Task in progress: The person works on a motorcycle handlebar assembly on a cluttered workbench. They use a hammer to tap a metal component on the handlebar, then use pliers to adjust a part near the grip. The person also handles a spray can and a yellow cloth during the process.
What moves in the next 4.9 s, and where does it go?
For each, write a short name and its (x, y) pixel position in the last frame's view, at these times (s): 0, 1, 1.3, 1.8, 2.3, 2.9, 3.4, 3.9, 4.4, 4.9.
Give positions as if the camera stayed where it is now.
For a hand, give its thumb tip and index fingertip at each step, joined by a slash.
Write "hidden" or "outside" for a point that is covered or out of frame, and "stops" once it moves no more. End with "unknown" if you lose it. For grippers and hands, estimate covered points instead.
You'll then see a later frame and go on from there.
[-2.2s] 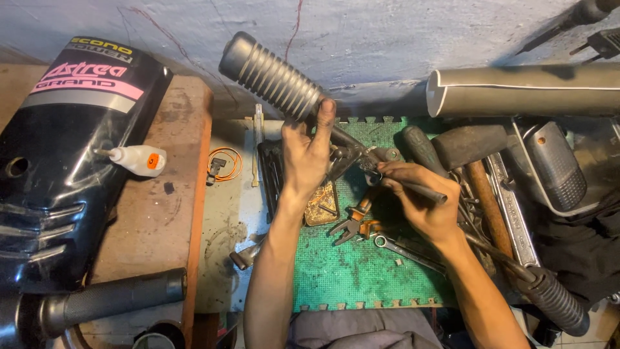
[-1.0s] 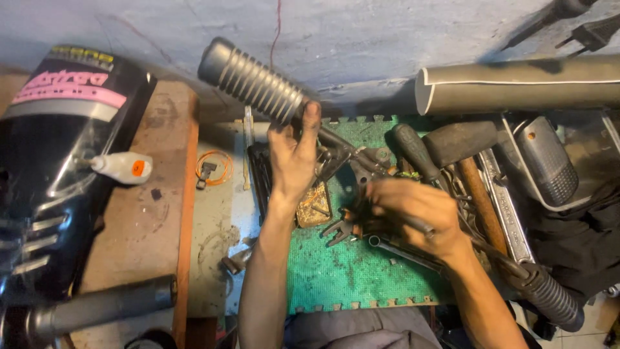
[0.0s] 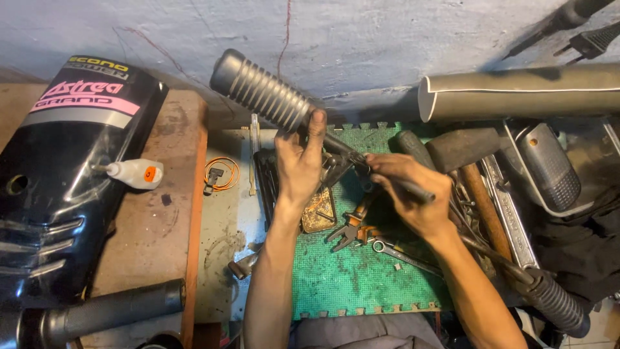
black metal bar with ribbed rubber grips: (362, 162) (392, 181) (406, 189) (403, 188) (404, 184) stops
thin metal tube tool: (405, 186) (493, 229) (461, 240) (463, 232) (470, 232) (483, 235) (479, 222) (461, 213) (460, 234) (472, 243)
right hand: (382, 174)/(383, 167) (452, 215)/(457, 209) (446, 227)/(450, 223) (441, 220)/(448, 214) (450, 219)/(455, 216) (456, 221)/(463, 220) (452, 214)/(457, 211) (432, 201)/(436, 196) (439, 220)/(443, 218) (453, 230)/(456, 229)

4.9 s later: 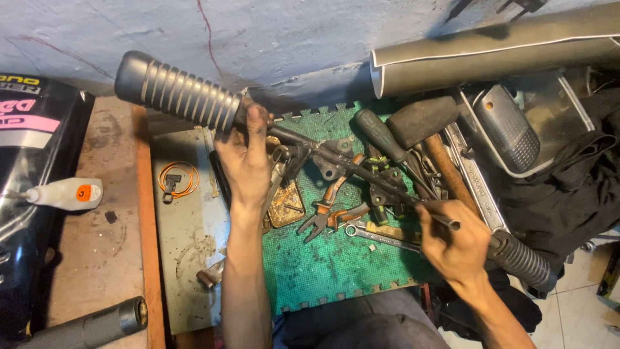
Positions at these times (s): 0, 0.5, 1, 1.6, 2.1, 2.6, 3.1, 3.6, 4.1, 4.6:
thin metal tube tool: (440, 218) (410, 205) (445, 231) (431, 211) (434, 219) (428, 214) (440, 221) (424, 219) (413, 214) (418, 221)
right hand: (420, 208)/(423, 206) (386, 196)/(391, 193) (420, 214)/(424, 209) (403, 200)/(407, 195) (403, 201)/(409, 199) (402, 198)/(406, 196) (410, 205)/(412, 202) (399, 202)/(403, 202) (390, 199)/(395, 197) (398, 204)/(404, 202)

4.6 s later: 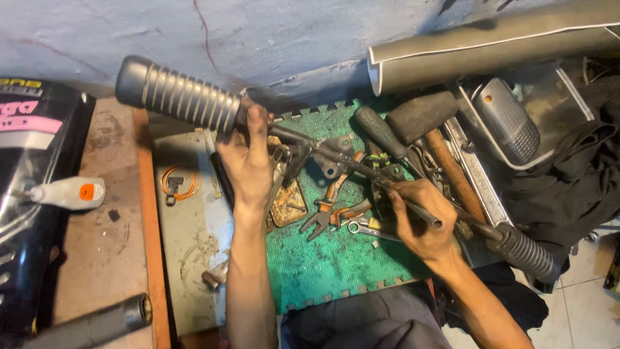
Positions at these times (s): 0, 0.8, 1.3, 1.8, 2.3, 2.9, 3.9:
black metal bar with ribbed rubber grips: (356, 167) (350, 156) (351, 164) (347, 173) (343, 160) (327, 154) (322, 143)
thin metal tube tool: (417, 208) (448, 207) (427, 213) (440, 220) (417, 207) (364, 147) (351, 162)
left hand: (256, 105)/(263, 112) (252, 102)/(260, 112) (246, 108)/(254, 112) (251, 111)/(258, 115) (243, 107)/(253, 113) stops
right hand: (396, 192)/(401, 190) (415, 192)/(418, 194) (394, 186)/(398, 185) (404, 195)/(409, 194) (396, 188)/(401, 187) (343, 146)/(345, 137) (333, 155)/(338, 153)

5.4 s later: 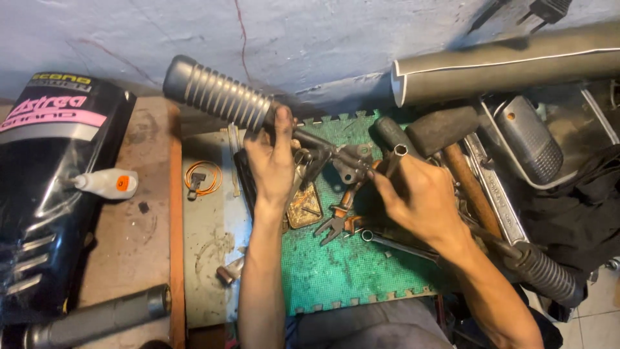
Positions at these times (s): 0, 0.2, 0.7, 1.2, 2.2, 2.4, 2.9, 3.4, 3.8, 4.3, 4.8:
black metal bar with ribbed rubber grips: (366, 170) (366, 165) (368, 173) (380, 178) (382, 176) (374, 171) (382, 176) (376, 170) (379, 179) (359, 165) (367, 168)
thin metal tube tool: (392, 163) (395, 142) (358, 173) (335, 183) (542, 116) (390, 176) (261, 283) (394, 171) (467, 158) (385, 167) (401, 164)
right hand: (380, 170)/(388, 163) (370, 159)/(382, 141) (362, 190)/(368, 170) (347, 204)/(348, 174) (528, 175)/(585, 117) (397, 206)/(398, 176) (340, 289)/(326, 250) (400, 201)/(407, 170) (426, 185)/(450, 160) (372, 170)/(382, 164) (380, 171)/(391, 164)

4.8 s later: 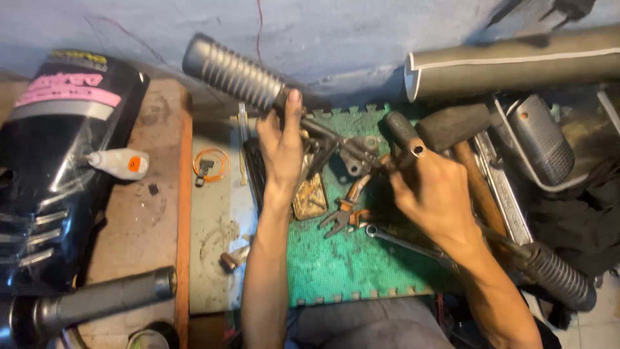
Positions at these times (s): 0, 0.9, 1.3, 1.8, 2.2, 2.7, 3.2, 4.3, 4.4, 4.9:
black metal bar with ribbed rubber grips: (373, 162) (376, 165) (370, 159) (375, 163) (366, 162) (368, 163) (369, 163) (372, 164) (375, 165) (349, 150)
thin metal tube tool: (407, 159) (421, 161) (381, 181) (402, 179) (373, 191) (344, 225) (318, 215) (329, 219) (363, 223) (373, 183)
right hand: (385, 165)/(396, 158) (403, 168)/(415, 160) (369, 182)/(377, 174) (389, 186)/(395, 183) (370, 181)/(379, 180) (326, 197)/(335, 197) (336, 221)/(340, 220) (333, 213)/(335, 209) (335, 202)/(342, 202) (345, 169)/(348, 161)

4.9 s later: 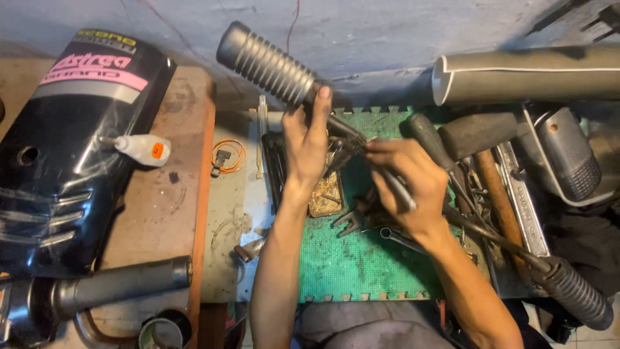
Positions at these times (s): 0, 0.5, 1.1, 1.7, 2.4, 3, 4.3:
black metal bar with ribbed rubber grips: (373, 149) (375, 151) (394, 170) (402, 167) (412, 177) (404, 171) (401, 168)
thin metal tube tool: (395, 185) (395, 196) (356, 204) (355, 214) (484, 229) (456, 203) (436, 191)
right hand: (368, 169)/(373, 161) (359, 194)/(359, 180) (339, 185)/(345, 177) (343, 203)/(344, 198) (448, 210)/(454, 195) (428, 188)/(434, 177) (411, 181)/(411, 166)

